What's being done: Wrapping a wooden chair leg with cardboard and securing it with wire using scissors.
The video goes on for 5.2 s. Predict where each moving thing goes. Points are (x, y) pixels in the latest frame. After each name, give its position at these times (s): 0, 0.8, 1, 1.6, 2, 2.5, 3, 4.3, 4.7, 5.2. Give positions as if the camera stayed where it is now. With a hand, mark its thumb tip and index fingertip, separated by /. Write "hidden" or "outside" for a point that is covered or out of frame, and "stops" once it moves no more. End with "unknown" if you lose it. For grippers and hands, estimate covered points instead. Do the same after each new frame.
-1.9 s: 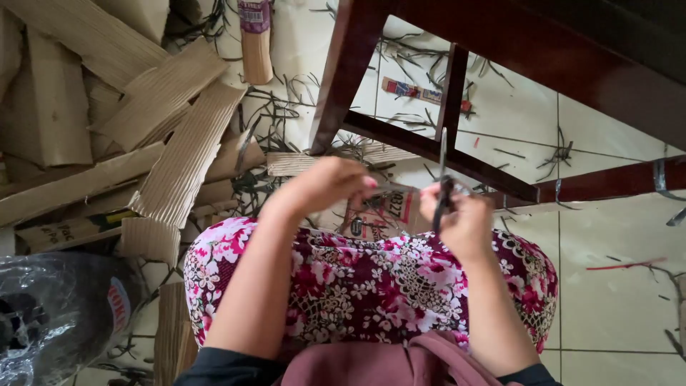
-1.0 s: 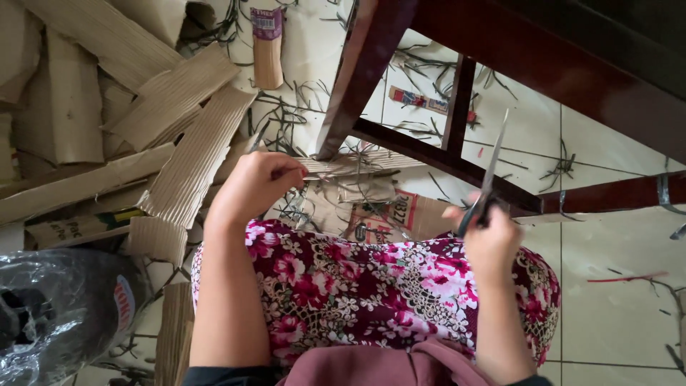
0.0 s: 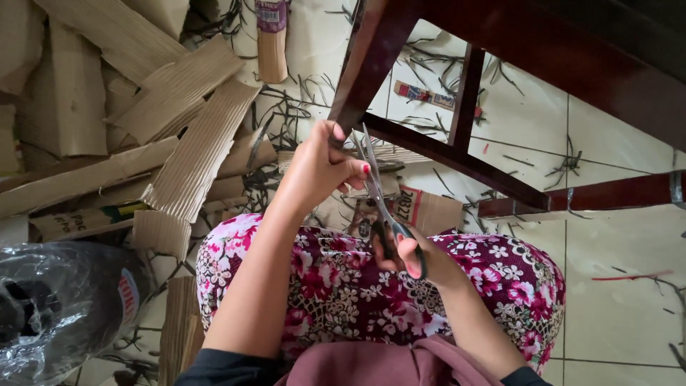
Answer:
black-handled scissors: (384, 212) (417, 200) (413, 207) (406, 216) (416, 227) (362, 246) hidden hidden hidden hidden
thin grey tying strip: (359, 159) (376, 166) (367, 166) (373, 173) (359, 162) (321, 167) (325, 199) (337, 232) hidden hidden
long curled corrugated cardboard strip: (202, 151) (202, 151) (202, 151) (202, 151) (202, 151) (202, 151) (202, 151) (457, 73) (531, 165) (525, 156)
left hand: (364, 164)/(344, 138) (352, 172)/(358, 170) (330, 201)/(336, 174) (358, 185)/(363, 171) (348, 173)/(350, 159) (311, 175)/(314, 172) (305, 207)/(308, 201) (281, 268)/(284, 253) (362, 182)/(381, 190) (323, 169)/(316, 158)
right hand: (415, 244)/(378, 247) (434, 230)/(414, 248) (417, 238)/(413, 251) (423, 254)/(406, 257) (419, 267)/(433, 271) (367, 256)/(357, 241) (348, 206)/(341, 198) (361, 231)/(361, 217) (401, 207)/(429, 168) (423, 195)/(461, 172)

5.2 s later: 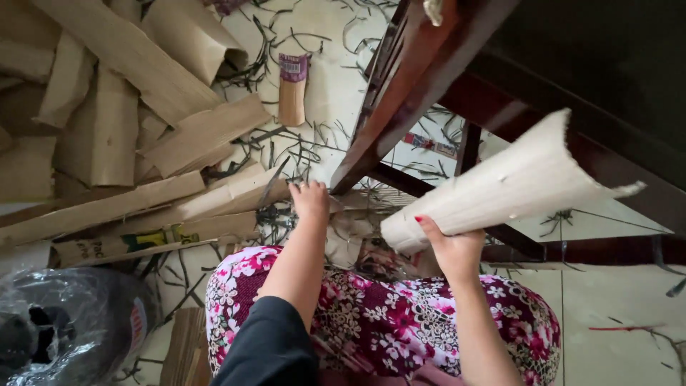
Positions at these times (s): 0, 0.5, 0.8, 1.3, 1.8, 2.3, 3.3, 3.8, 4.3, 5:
long curled corrugated cardboard strip: (498, 193) (489, 189) (485, 194) (418, 183) (424, 190) (424, 192) (434, 146) (399, 164) (392, 134) (360, 150)
narrow flat corrugated cardboard strip: (375, 199) (371, 196) (378, 190) (378, 193) (388, 193) (373, 203) (435, 243) (382, 211) stops
left hand: (324, 198)/(319, 188) (327, 204)/(324, 200) (330, 199)/(323, 191) (332, 202)/(330, 206) (335, 207)/(328, 206) (342, 226)/(334, 223) (367, 260)/(362, 246) (382, 202)/(365, 138) (386, 171)/(370, 138) (413, 197)/(411, 170)
right hand: (410, 222)/(444, 204) (408, 227)/(433, 215) (408, 228)/(435, 218) (431, 205)/(441, 185) (444, 209)/(439, 190) (455, 208)/(454, 199) (393, 179)/(419, 152) (372, 188)/(387, 171) (421, 220)/(415, 217) (464, 203)/(461, 194)

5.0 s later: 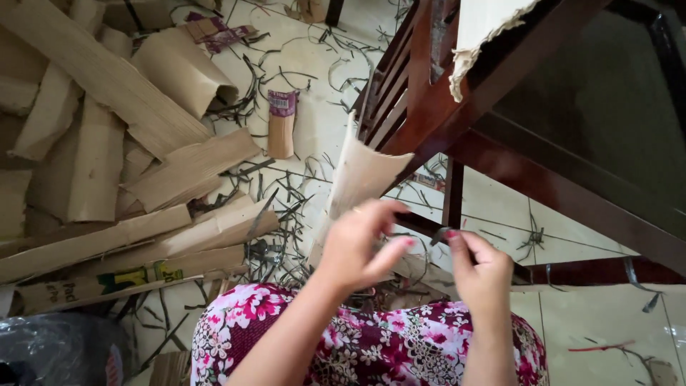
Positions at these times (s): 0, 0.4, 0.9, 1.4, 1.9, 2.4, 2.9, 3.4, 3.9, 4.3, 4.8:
thin grey tying strip: (437, 235) (411, 237) (435, 231) (409, 211) (393, 219) (395, 196) (380, 167) (365, 168) (371, 168) (358, 190) (356, 192)
long curled corrugated cardboard strip: (354, 191) (367, 168) (391, 207) (357, 306) stops
left hand: (408, 238)/(404, 211) (366, 186)/(333, 142) (399, 232)/(387, 187) (403, 224)/(394, 189) (375, 200)/(375, 207) (336, 166)/(344, 172) (347, 170)/(352, 162) (349, 164)/(366, 143) (355, 173)/(360, 164) (338, 195)/(344, 197) (333, 218)/(340, 211)
right hand: (453, 239)/(449, 229) (428, 241)/(421, 232) (449, 220)/(453, 222) (414, 208)/(419, 207) (413, 228)/(407, 226) (456, 213)/(454, 207) (420, 171)/(421, 166) (453, 172)/(390, 180) (451, 184)/(387, 167) (399, 215)/(397, 199) (419, 272)/(411, 239)

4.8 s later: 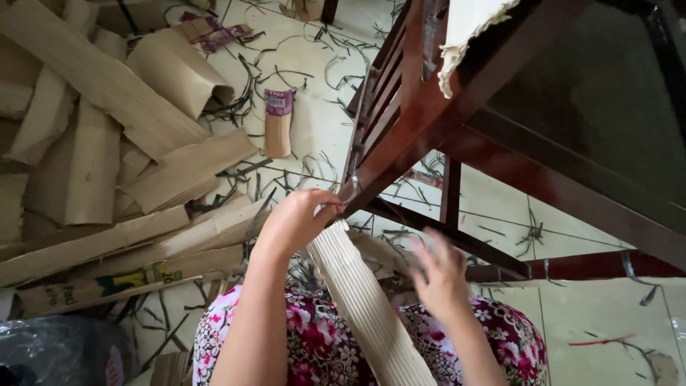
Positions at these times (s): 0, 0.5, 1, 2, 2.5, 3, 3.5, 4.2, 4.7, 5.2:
thin grey tying strip: (354, 188) (339, 195) (346, 187) (378, 185) (402, 177) (395, 168) (352, 153) (386, 192) (388, 173) (370, 186)
long curled corrugated cardboard strip: (364, 303) (390, 256) (374, 168) (381, 172) (384, 155) (372, 155) (336, 197) (338, 173) (346, 177) (350, 170)
left hand: (331, 215)/(338, 207) (323, 202)/(328, 198) (341, 212)/(348, 206) (373, 171)/(381, 171) (393, 198)/(395, 189) (389, 178)/(390, 175) (336, 143)/(343, 136) (362, 223)/(380, 193) (389, 193)/(405, 188) (374, 172)/(377, 169)
right hand: (417, 267)/(410, 234) (384, 257)/(387, 247) (378, 186)/(397, 182) (413, 208)/(404, 211) (400, 212)/(403, 204) (391, 201)/(395, 201) (380, 203)/(374, 207) (406, 216)/(396, 191) (392, 220)/(359, 210) (383, 188)/(382, 191)

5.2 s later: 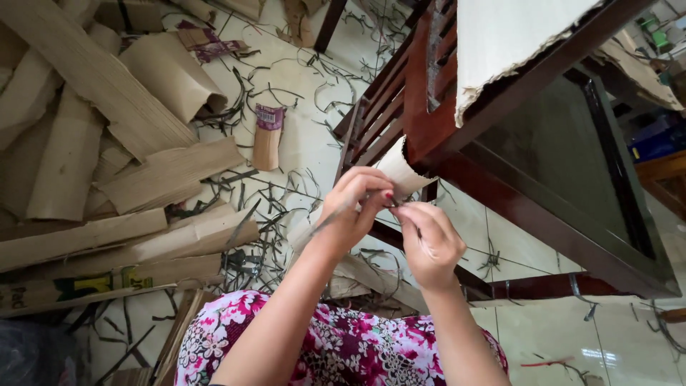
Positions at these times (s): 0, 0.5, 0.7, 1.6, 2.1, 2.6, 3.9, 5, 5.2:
thin grey tying strip: (386, 202) (382, 193) (385, 195) (394, 194) (391, 193) (388, 184) (384, 186) (378, 178) (380, 178)
long curled corrugated cardboard strip: (381, 184) (371, 191) (371, 191) (371, 191) (371, 191) (371, 191) (364, 199) (367, 198) (370, 197)
left hand: (390, 189)/(394, 188) (363, 175)/(368, 181) (383, 215)/(387, 213) (385, 197)/(392, 200) (369, 185)/(356, 172) (345, 155)/(331, 152) (342, 228)/(303, 196) (372, 165)/(377, 171) (374, 166)/(376, 166)
right hand: (396, 205)/(396, 208) (398, 207)/(393, 211) (401, 208)/(391, 214) (402, 219)/(401, 211) (413, 212)/(410, 207) (424, 225)/(423, 236) (403, 200)/(401, 203) (405, 238)/(402, 242) (396, 222)/(394, 221)

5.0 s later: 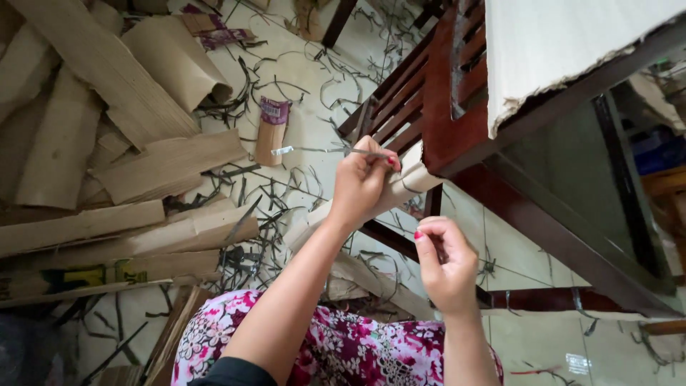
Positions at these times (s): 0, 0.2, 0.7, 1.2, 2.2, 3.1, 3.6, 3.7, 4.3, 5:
thin grey tying strip: (394, 172) (395, 172) (394, 175) (402, 186) (403, 189) (410, 185) (403, 177) (402, 175) (400, 190) (398, 179)
long curled corrugated cardboard strip: (384, 191) (384, 190) (380, 186) (399, 168) (407, 169) (422, 169) (402, 172) stops
left hand: (388, 159)/(394, 164) (389, 159)/(391, 160) (401, 178)/(396, 168) (399, 176)/(399, 180) (406, 192)/(405, 189) (408, 183)/(405, 175) (397, 181)/(404, 149) (396, 180)/(404, 148) (391, 198)/(390, 130) (389, 188)/(378, 145)
right hand: (419, 233)/(416, 236) (409, 217)/(407, 215) (400, 199)/(399, 200) (398, 205)/(395, 203) (413, 194)/(435, 177) (406, 195)/(419, 191) (406, 195)/(403, 185) (406, 195)/(402, 184) (408, 189)/(406, 190) (405, 187)/(401, 185)

